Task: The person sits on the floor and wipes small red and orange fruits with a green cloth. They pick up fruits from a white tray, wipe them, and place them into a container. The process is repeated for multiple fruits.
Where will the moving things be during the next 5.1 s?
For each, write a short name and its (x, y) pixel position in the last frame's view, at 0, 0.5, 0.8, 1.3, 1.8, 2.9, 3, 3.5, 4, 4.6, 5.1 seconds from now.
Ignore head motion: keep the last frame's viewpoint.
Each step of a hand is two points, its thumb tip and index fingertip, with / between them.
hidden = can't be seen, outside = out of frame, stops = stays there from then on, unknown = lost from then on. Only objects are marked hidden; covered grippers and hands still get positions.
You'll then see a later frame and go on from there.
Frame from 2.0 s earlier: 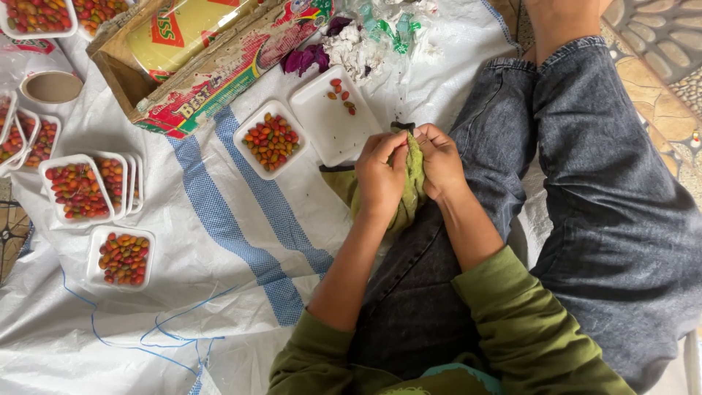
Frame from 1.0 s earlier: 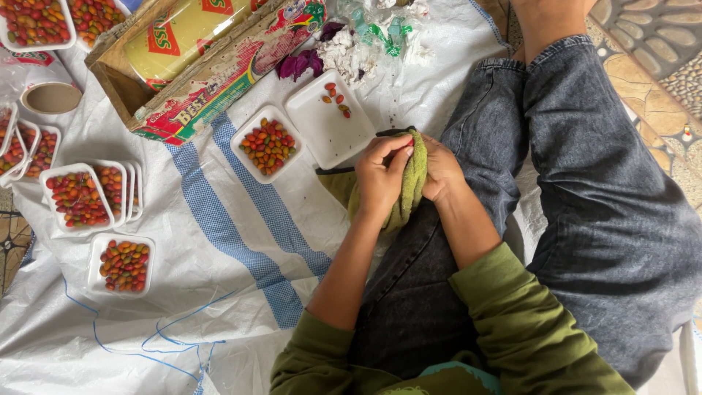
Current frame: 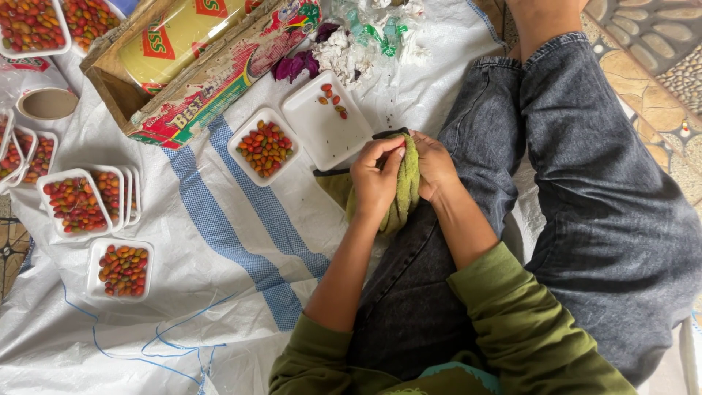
left hand: (403, 147)/(403, 135) (399, 148)/(398, 136) (395, 150)/(395, 138) (402, 149)/(400, 137) (388, 147)/(387, 136) (385, 146)/(383, 136) (385, 147)/(385, 136) (387, 150)/(390, 133) (391, 151)/(388, 135) (394, 151)/(394, 141) (397, 154)/(395, 141)

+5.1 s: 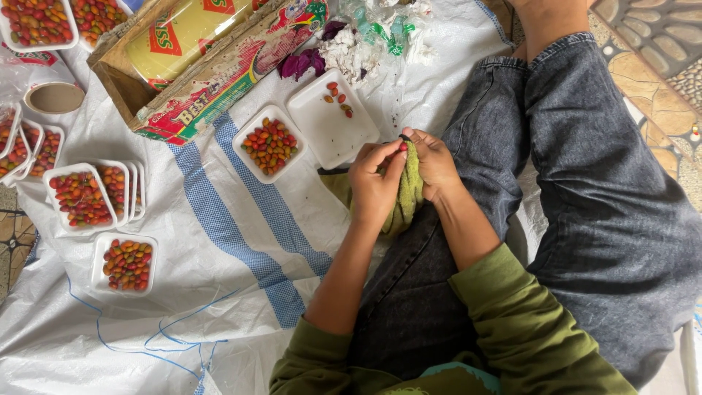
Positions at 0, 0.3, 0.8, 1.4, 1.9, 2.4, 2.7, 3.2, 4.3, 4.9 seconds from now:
green cloth: (403, 194) (393, 190) (387, 190) (389, 186) (392, 185) (390, 179) (391, 178) (403, 185) stops
small red fruit: (382, 139) (372, 137) (283, 140) (265, 131) hidden hidden hidden hidden hidden hidden
left hand: (402, 152)/(400, 139) (378, 140)/(372, 129) (288, 142)/(278, 131) (270, 133)/(263, 128) (288, 118)/(281, 107) (334, 108)/(333, 101) (374, 132)/(371, 127) (400, 151)/(397, 146) (387, 146)/(387, 139) (394, 144)/(393, 136)
right hand: (404, 127)/(397, 142) (397, 131)/(390, 143) (408, 132)/(402, 140) (413, 127)/(406, 137) (415, 128)/(407, 131) (407, 140)/(404, 126) (410, 129)/(407, 120) (408, 125)/(405, 139) (394, 134)/(387, 139) (396, 132)/(387, 137)

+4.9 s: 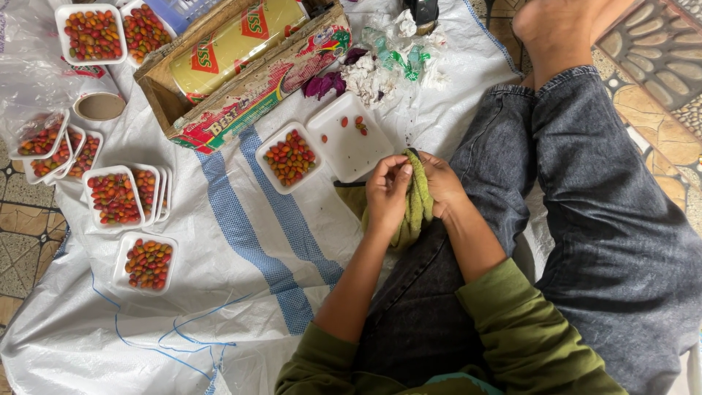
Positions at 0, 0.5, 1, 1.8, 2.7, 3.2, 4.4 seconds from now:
left hand: (408, 166)/(407, 158) (400, 164)/(401, 156) (393, 165)/(397, 159) (394, 164)/(397, 159) (395, 166)/(397, 163) (405, 173)/(403, 163) (407, 178)/(403, 165)
right hand: (410, 155)/(401, 159) (407, 153)/(401, 163) (397, 159)/(399, 167) (405, 157)/(403, 161) (403, 160)/(402, 165) (409, 153)/(407, 168) (411, 155)/(411, 170)

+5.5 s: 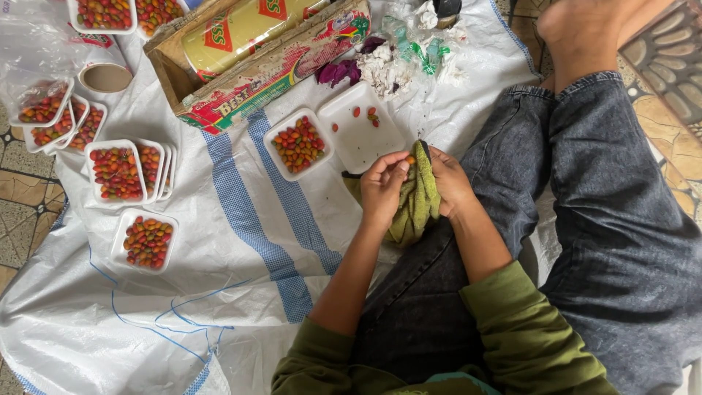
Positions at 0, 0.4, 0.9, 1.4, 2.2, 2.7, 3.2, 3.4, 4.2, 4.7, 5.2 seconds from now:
green cloth: (415, 201) (416, 202) (417, 204) (425, 203) (429, 204) (428, 207) (428, 205) (428, 205) (425, 209) stops
left hand: (405, 162)/(405, 150) (409, 161)/(407, 155) (418, 170)/(413, 159) (419, 167)/(415, 156) (422, 166)/(419, 156) stops
right hand: (420, 146)/(409, 156) (418, 150)/(412, 161) (420, 145)/(413, 157) (431, 147)/(426, 157) (434, 145)/(427, 163) (427, 148)/(423, 168) (431, 148)/(421, 161) (432, 149)/(420, 163) (430, 154)/(418, 162) stops

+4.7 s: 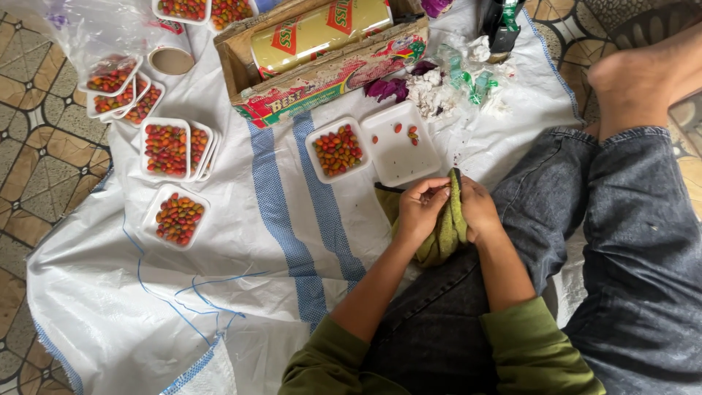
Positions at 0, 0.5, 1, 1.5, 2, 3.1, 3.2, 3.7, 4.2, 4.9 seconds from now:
green cloth: (444, 225) (444, 228) (441, 227) (438, 226) (439, 226) (441, 228) (441, 228) (430, 219) (430, 217) (432, 206)
small red-orange fruit: (375, 139) (375, 139) (375, 139) (375, 139) (375, 139) (375, 139) (375, 139) (375, 139) (375, 139) (385, 127)
left hand: (451, 189)/(450, 177) (452, 189)/(449, 179) (444, 182)/(441, 172) (428, 176)/(426, 168) (430, 178)/(427, 169) (433, 181)/(431, 173) (431, 180)/(427, 171) (343, 153)/(340, 148) (368, 149)/(366, 143) (386, 131)/(381, 131)
right hand: (459, 175)/(444, 184) (458, 178)/(444, 184) (451, 178)/(437, 184) (452, 174)/(439, 181) (453, 174)/(443, 180) (453, 174)/(443, 181) (453, 174)/(442, 181) (456, 173)/(447, 179) (459, 171)/(450, 177) (455, 162)/(442, 164)

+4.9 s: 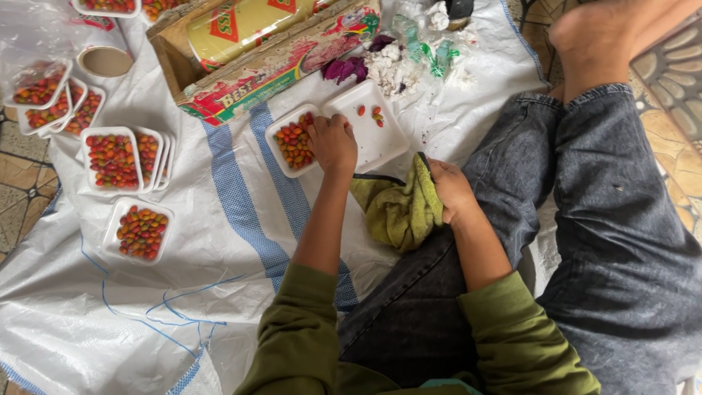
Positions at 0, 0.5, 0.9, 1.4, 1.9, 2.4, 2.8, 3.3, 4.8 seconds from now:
green cloth: (403, 206) (410, 218) stops
small red-orange fruit: (346, 125) hidden hidden hidden (412, 177) (416, 177) (413, 178) hidden hidden
left hand: (349, 126)/(345, 127) (413, 174)/(413, 168) (416, 183)/(415, 175) (415, 182)/(414, 171) (417, 173)/(415, 169) (421, 177)/(417, 168) (416, 177)/(411, 168) (407, 182)/(408, 172) (417, 182)/(419, 175)
right hand: (421, 158)/(409, 159) (428, 155)/(415, 168) (427, 157)/(417, 172) (417, 151)/(412, 173) (420, 151)/(415, 170) (418, 149)/(413, 167) (427, 144)/(419, 155) (410, 156)/(409, 174) (426, 149)/(415, 166)

